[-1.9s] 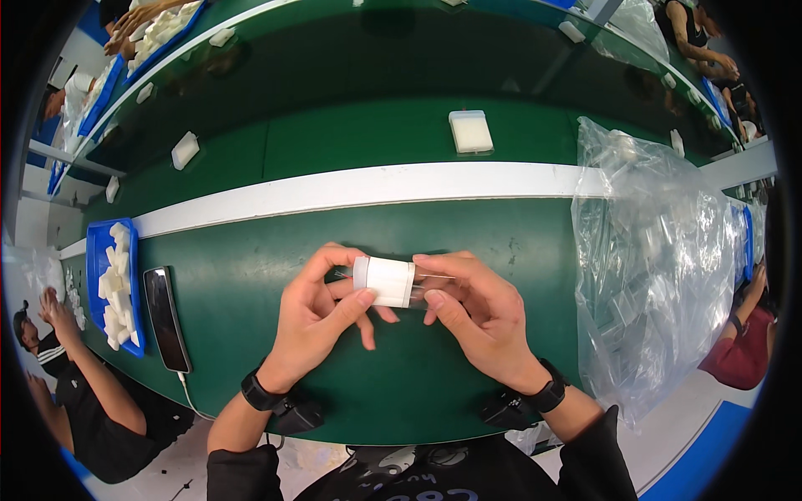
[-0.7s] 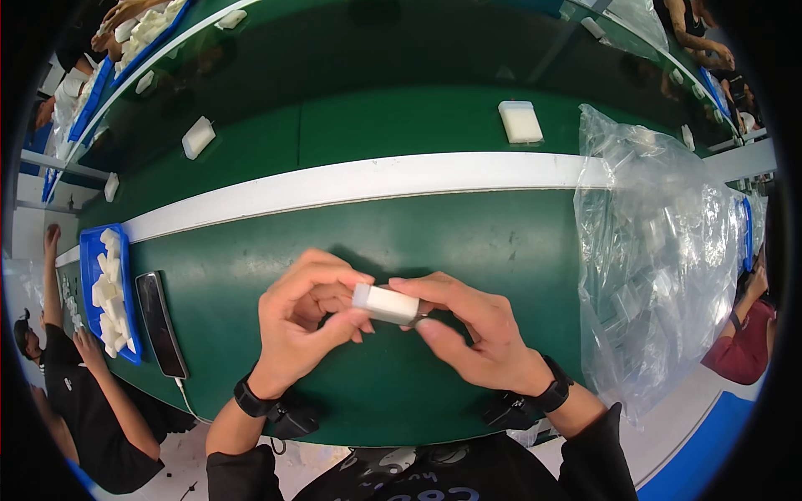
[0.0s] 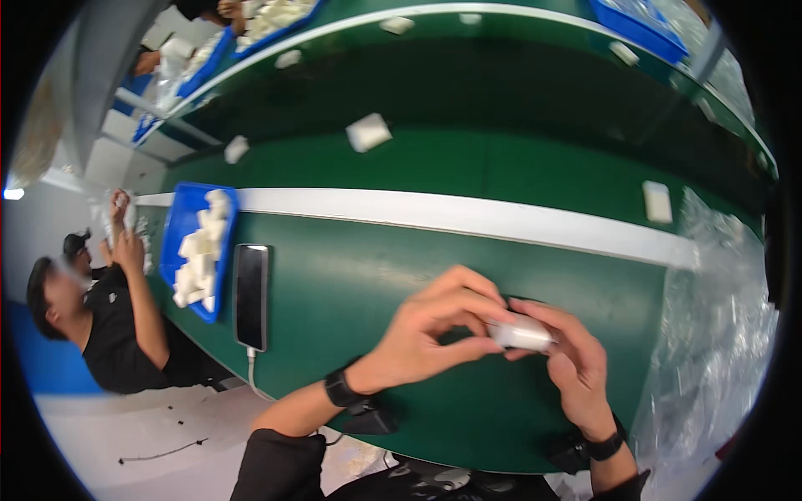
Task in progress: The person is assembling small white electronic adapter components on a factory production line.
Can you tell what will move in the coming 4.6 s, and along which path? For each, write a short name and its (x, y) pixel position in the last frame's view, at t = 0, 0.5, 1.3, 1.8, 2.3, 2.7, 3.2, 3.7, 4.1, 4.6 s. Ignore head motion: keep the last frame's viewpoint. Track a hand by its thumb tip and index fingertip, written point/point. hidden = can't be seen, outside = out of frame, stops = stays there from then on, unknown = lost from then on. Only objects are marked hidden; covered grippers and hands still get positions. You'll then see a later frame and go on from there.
white adapter: (520, 336) (511, 330) (489, 350) (482, 345) (459, 332) (458, 347) (453, 357) (449, 360) (457, 369) (447, 354)
clear plastic sleeve: (528, 337) (519, 332) (495, 352) (489, 348) (466, 336) (464, 350) (458, 358) (450, 355) (458, 365) (449, 350)
left hand: (488, 348)/(504, 314) (477, 341)/(493, 306) (460, 347)/(470, 329) (456, 346)/(470, 322) (428, 332)/(433, 297) (428, 336)/(438, 327) (430, 352)/(430, 341) (429, 390)/(445, 310) (441, 398)/(453, 336) (443, 386)/(468, 307)
right hand: (531, 356)/(524, 311) (512, 347)/(519, 308) (486, 365)/(490, 336) (476, 362)/(489, 322) (461, 359)/(473, 315) (464, 359)/(465, 334) (459, 370)/(454, 344) (456, 393)/(475, 323) (453, 397)/(473, 339) (462, 378)/(480, 317)

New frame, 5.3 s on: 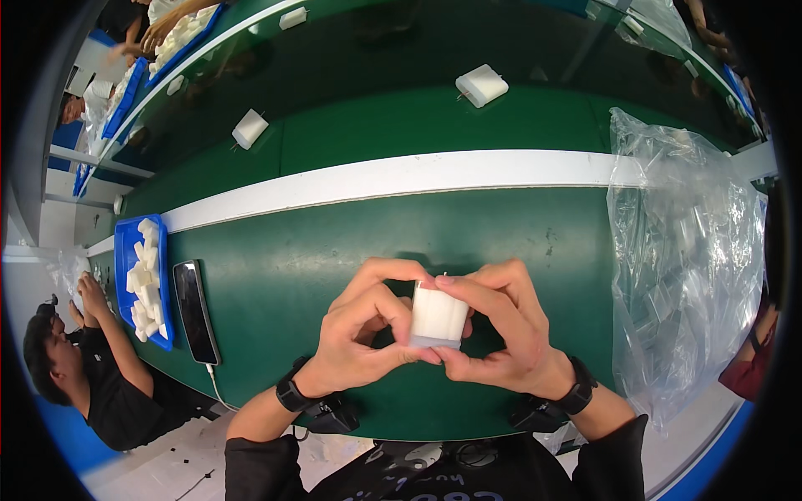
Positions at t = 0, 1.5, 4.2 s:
white adapter: (437, 316) (524, 94) (524, 94)
clear plastic sleeve: (439, 312) (409, 98) (409, 98)
left hand: (432, 353)/(411, 336) (346, 165)/(353, 174) (353, 180)/(352, 227)
right hand: (438, 346)/(438, 281) (443, 293)/(442, 284) unknown

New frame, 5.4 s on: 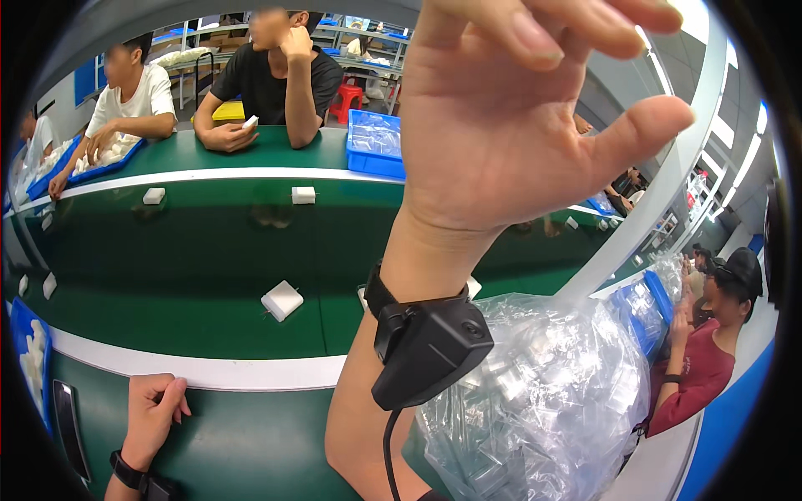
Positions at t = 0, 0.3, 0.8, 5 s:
white adapter: (49, 286) (49, 286) (49, 286) (120, 265)
left hand: (183, 382)/(186, 408) (177, 381)/(184, 408) (187, 379)/(191, 408) (113, 275)/(103, 255)
right hand: (730, 253)/(751, 178) (721, 254)/(749, 193) (711, 262)/(756, 229) unknown

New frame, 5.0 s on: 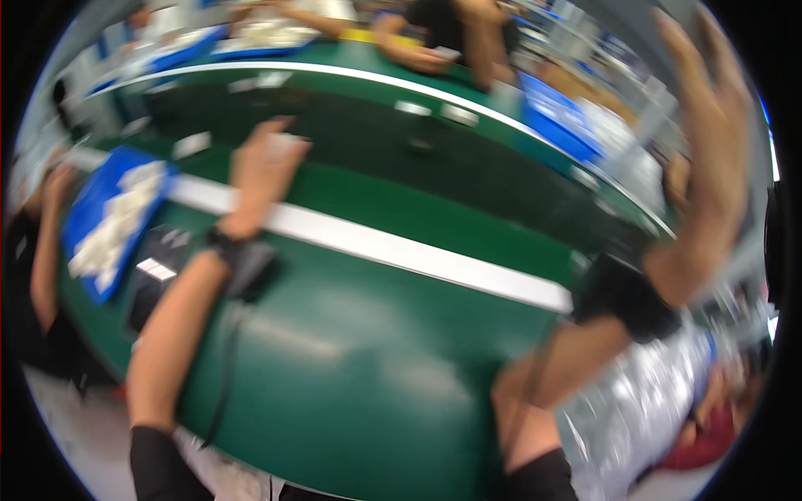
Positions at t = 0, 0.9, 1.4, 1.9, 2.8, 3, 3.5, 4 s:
white adapter: (282, 145) (303, 146) (330, 180) (383, 292) (384, 328) (387, 322) (397, 319) (417, 340)
clear plastic sleeve: hidden (571, 373) (453, 278) (443, 317) (422, 343) (424, 342) (434, 341) (431, 347)
left hand: (300, 147)/(290, 125) (302, 147)/(300, 141) (330, 179)/(333, 174) (379, 287)/(393, 286) (395, 339)/(397, 319) (394, 332)/(394, 312) (395, 325)/(400, 303) (391, 346)/(392, 330)

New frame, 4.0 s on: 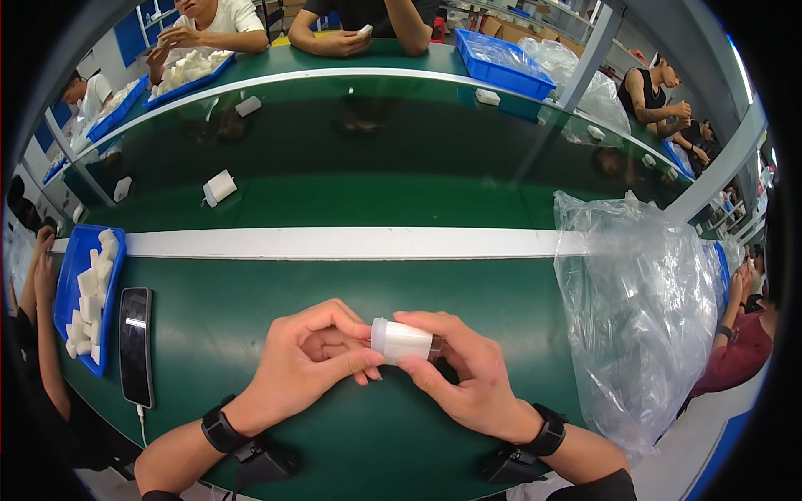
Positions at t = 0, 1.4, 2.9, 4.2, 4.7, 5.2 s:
white adapter: (401, 342) (373, 355) (385, 345) (324, 337) (322, 344) (301, 338)
clear plastic sleeve: (419, 346) (388, 358) (395, 350) (325, 338) (322, 338) (302, 333)
left hand: (373, 355)/(371, 336) (352, 368)/(349, 333) (359, 369)/(353, 342) (319, 345)/(325, 337) (335, 383)/(337, 320) (324, 377)/(315, 308)
right hand: (406, 364)/(400, 313) (400, 378)/(398, 334) (415, 369)/(386, 337) (371, 368)/(374, 358) (368, 376)/(373, 317) (357, 408)/(354, 337)

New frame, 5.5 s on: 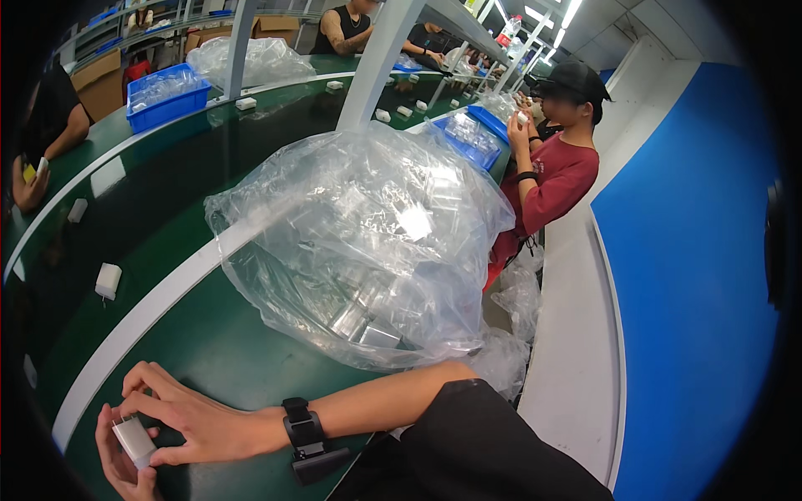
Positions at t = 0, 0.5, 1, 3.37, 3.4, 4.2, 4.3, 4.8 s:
white adapter: (135, 442) (136, 442) (149, 448) (41, 338) (41, 338) hidden hidden hidden
clear plastic sleeve: (133, 438) (133, 439) (146, 446) (41, 338) (41, 338) hidden hidden hidden
clear plastic sleeve: hidden hidden hidden hidden hidden (219, 372) (193, 407) (170, 349)
left hand: (146, 458)/(106, 407) (152, 462)/(120, 431) (162, 460)/(138, 445) (79, 351)/(44, 300) (69, 348)/(40, 302) (72, 354)/(61, 324) (68, 353)/(58, 326) unknown
right hand: (162, 459)/(127, 412) (168, 469)/(129, 417) (176, 475)/(132, 433) (346, 278)/(323, 241) (344, 281)/(321, 243) (231, 369)/(184, 351) (203, 397)/(161, 376) (172, 354)/(161, 320)

